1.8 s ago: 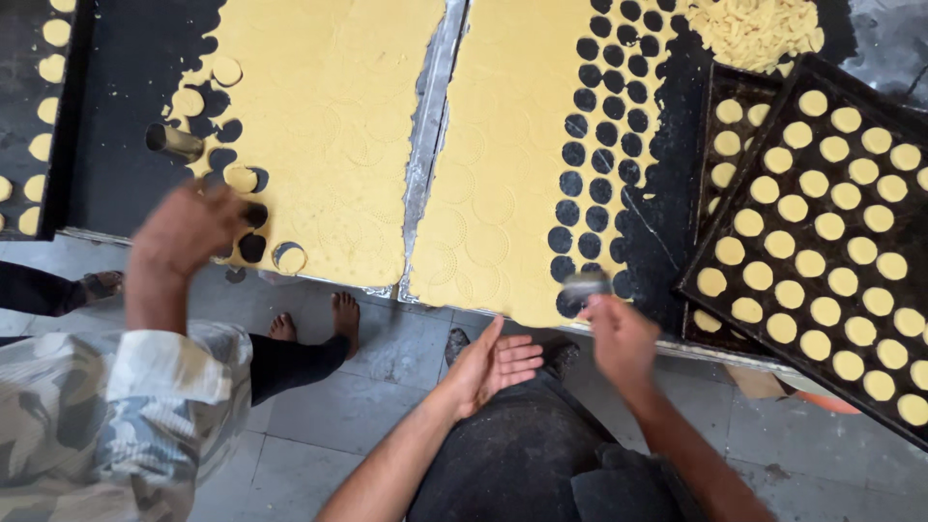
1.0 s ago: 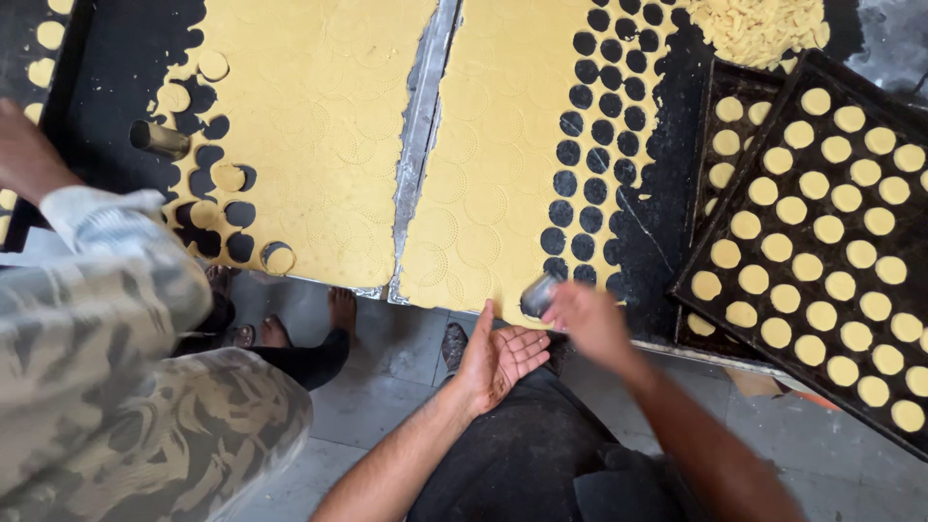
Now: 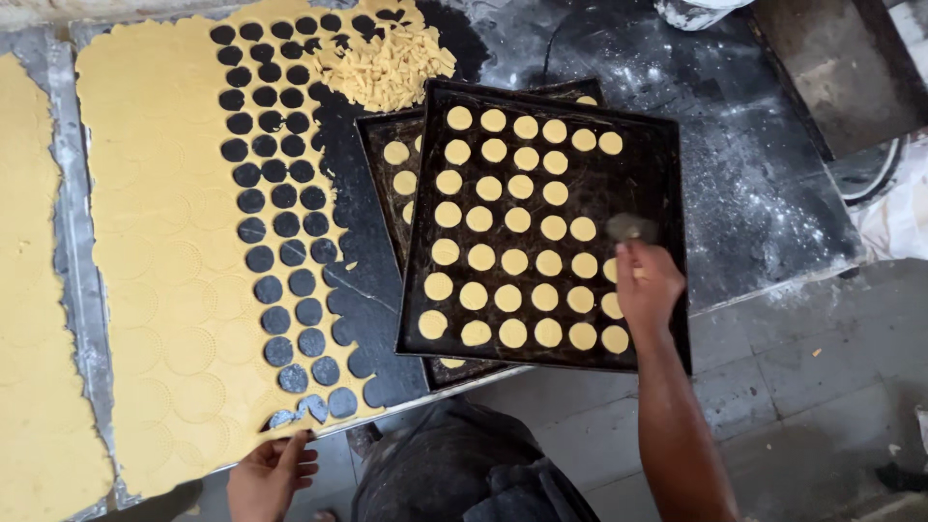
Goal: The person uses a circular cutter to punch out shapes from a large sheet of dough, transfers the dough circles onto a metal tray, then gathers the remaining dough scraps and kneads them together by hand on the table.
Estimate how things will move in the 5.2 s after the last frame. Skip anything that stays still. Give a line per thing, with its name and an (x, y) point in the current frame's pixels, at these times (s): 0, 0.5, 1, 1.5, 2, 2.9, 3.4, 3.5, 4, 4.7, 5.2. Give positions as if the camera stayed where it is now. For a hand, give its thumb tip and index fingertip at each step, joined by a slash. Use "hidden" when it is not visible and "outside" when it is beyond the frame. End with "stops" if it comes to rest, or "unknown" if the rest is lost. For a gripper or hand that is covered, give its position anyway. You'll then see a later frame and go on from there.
metal circular cutter: (631, 229) (534, 239) (242, 422) (269, 386) (498, 316) (615, 235) (622, 214) (619, 207) (321, 367) (238, 375) (433, 316)
round dough piece: (618, 228) (614, 246) (614, 246) (614, 246) (614, 246) (614, 246) (626, 244) (618, 254) stops
round dough piece: hidden hidden hidden (320, 379) (496, 310) (651, 260) stops
round dough piece: hidden hidden hidden hidden hidden hidden hidden hidden hidden (287, 369) (445, 318)
left hand: (300, 438)/(304, 452) (261, 428)/(253, 433) (148, 483)/(156, 470) (166, 457)/(169, 446) (350, 367)/(349, 355) (378, 367)/(375, 354) (362, 382)/(361, 368) (344, 391)/(343, 376) (167, 459)/(168, 446) (170, 442)/(168, 429) (283, 393)/(279, 378)
right hand: (621, 249)/(629, 242) (533, 258)/(532, 250) (257, 443)/(249, 429) (276, 376)/(278, 386) (524, 323)/(514, 327) (611, 261)/(626, 235) (615, 244)/(631, 215) (612, 237)/(631, 213) (342, 387)/(338, 376) (256, 380)/(256, 383) (475, 316)/(461, 321)

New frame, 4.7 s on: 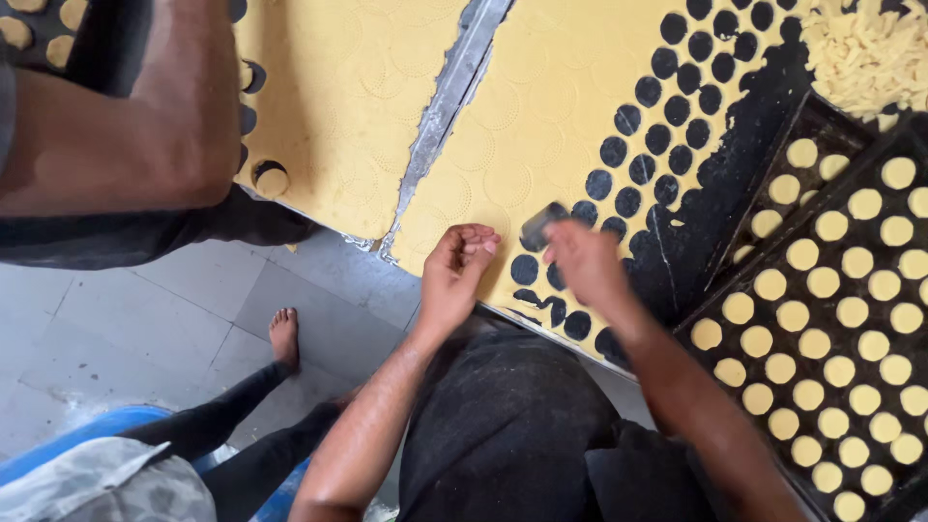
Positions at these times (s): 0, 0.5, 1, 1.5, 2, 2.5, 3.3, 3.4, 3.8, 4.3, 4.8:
metal circular cutter: (544, 226) (755, 317) outside (726, 279) (528, 208) (647, 249) outside outside (684, 244) (542, 163) (622, 234)
round dough piece: (532, 236) (697, 306) outside (908, 329) stops
round dough piece: hidden hidden hidden hidden (537, 207) (615, 250) (927, 299) stops
round dough piece: hidden hidden hidden hidden hidden hidden hidden hidden hidden (543, 165) (606, 240)
left hand: (489, 244)/(488, 231) (596, 279)/(596, 263) (787, 364)/(795, 331) (619, 312)/(611, 283) (468, 264)/(460, 245) (543, 263)/(538, 241) (745, 325)/(746, 305) (729, 321)/(729, 301) (618, 300)/(615, 282) (496, 276)/(494, 257) (549, 276)/(550, 261)
right hand: (557, 243)/(549, 243) (798, 351)/(783, 344) outside (721, 301)/(729, 298) (524, 229)/(528, 228) (681, 250)/(670, 259) outside outside (692, 267)/(685, 262) (540, 187)/(544, 182) (656, 230)/(649, 245)

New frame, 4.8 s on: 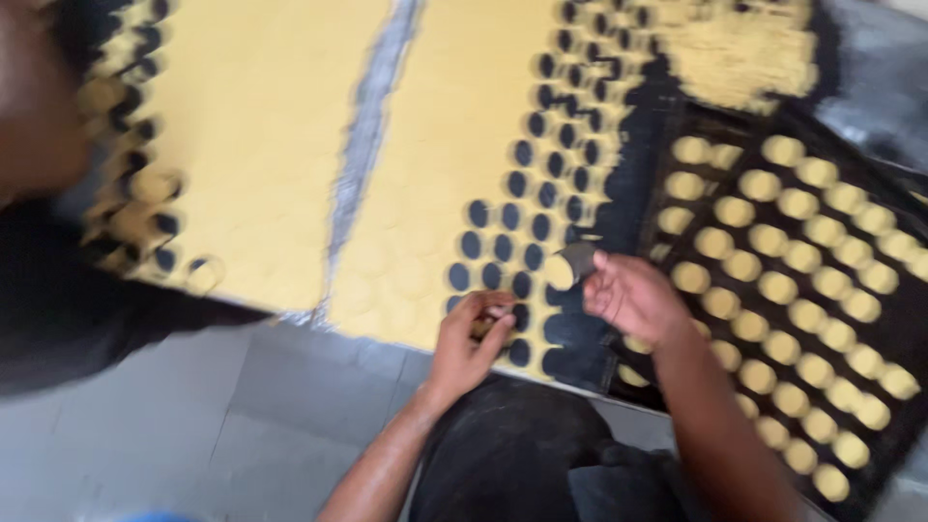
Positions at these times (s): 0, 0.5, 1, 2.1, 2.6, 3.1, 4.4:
metal circular cutter: (571, 264) outside (857, 297) (530, 204) outside outside (574, 211)
round dough piece: (558, 271) outside (915, 324) stops
round dough piece: hidden hidden hidden (524, 211) (883, 348) outside outside
left hand: (505, 317)/(504, 302) (793, 348)/(806, 285) (667, 325)/(659, 278) (452, 312)/(419, 256) (668, 330)/(666, 280) (666, 323)/(659, 288) (503, 312)/(497, 282)
right hand: (601, 255)/(597, 270) outside (838, 312)/(850, 304) (550, 191)/(537, 203) outside (904, 346)/(910, 352) (604, 203)/(595, 212)

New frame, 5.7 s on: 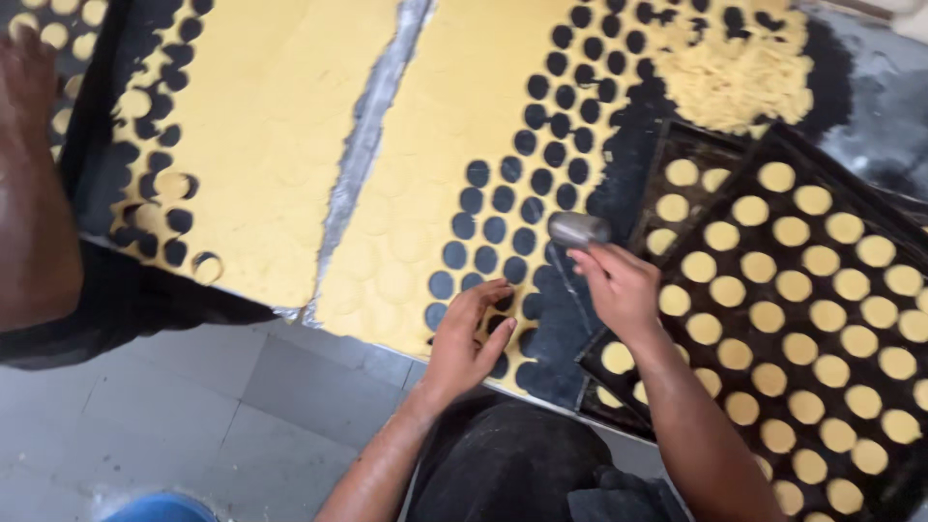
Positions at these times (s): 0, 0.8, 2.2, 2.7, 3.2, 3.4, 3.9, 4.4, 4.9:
metal circular cutter: (577, 229) (529, 144) (586, 187) (516, 120) (666, 247) (859, 312) outside outside outside
round dough piece: (914, 326) (914, 326) (914, 326) (914, 326) (914, 326) (914, 326) (914, 326) outside outside
round dough piece: hidden (522, 153) hidden hidden outside stops
round dough piece: hidden hidden hidden (518, 121) (649, 251) (828, 303) outside outside outside
left hand: (512, 323)/(503, 290) (444, 325)/(440, 297) (527, 331)/(521, 299) (444, 309)/(439, 283) (539, 320)/(539, 292) (622, 335)/(622, 308) (790, 372)/(797, 334) (772, 365)/(777, 335) (766, 363)/(768, 327)
right hand: (579, 255)/(580, 246) (546, 135)/(538, 147) (591, 205)/(597, 198) (510, 128)/(518, 134) (705, 245)/(687, 252) (879, 333)/(858, 328) outside outside outside

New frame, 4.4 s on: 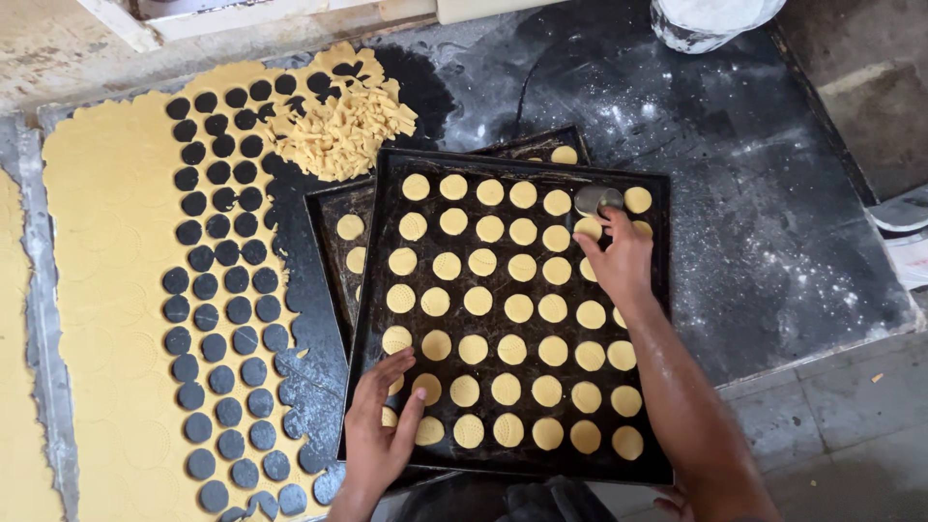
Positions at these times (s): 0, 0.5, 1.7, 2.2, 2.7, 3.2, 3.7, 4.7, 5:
metal circular cutter: (597, 200) (601, 197) (641, 211) (463, 425) (378, 497) (363, 507) (367, 499) (437, 444) (442, 461)
round dough piece: (587, 229) (589, 229) (595, 256) stops
left hand: (417, 389)/(407, 361) (419, 387)/(405, 356) (376, 403)/(349, 388) (350, 406)/(325, 385) (325, 450)/(322, 414) (279, 450)/(283, 420) (290, 442)/(297, 417) (363, 450)/(353, 450) (382, 452)/(370, 465)
right hand: (576, 236)/(601, 207) (579, 233)/(609, 209) (626, 237)/(642, 223) (478, 449)/(476, 441) outside/(392, 515) outside outside (420, 481)/(437, 454) (424, 500)/(439, 474)

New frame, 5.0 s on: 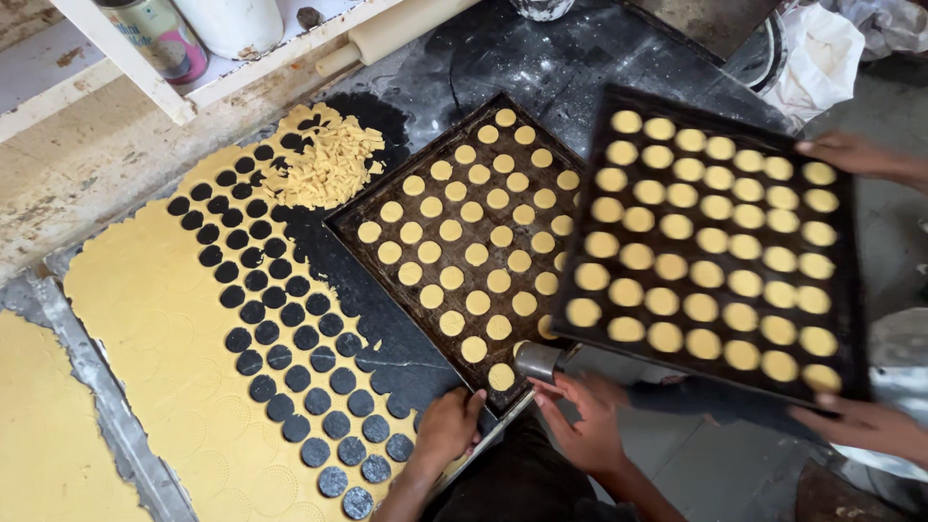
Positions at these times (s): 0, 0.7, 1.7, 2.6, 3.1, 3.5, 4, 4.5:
metal circular cutter: (538, 361) (495, 391) (317, 362) (477, 365) (340, 373) (422, 379) (390, 406) (329, 307)
perforated dough scraps: (380, 406) (380, 406) (380, 406) (380, 406) (380, 406) (368, 455) (357, 469) (298, 464)
left hand: (483, 390)/(478, 414) (358, 395)/(352, 384) (313, 491)/(260, 442) (391, 481)/(384, 460) outside/(349, 508) outside/(406, 497) (347, 459)/(336, 443) outside
right hand: (540, 400)/(541, 373) (508, 426)/(511, 401) (322, 427)/(315, 373) (474, 420)/(476, 374) (341, 434)/(340, 378) (425, 439)/(417, 385) (369, 481)/(378, 415) (301, 350)/(310, 305)

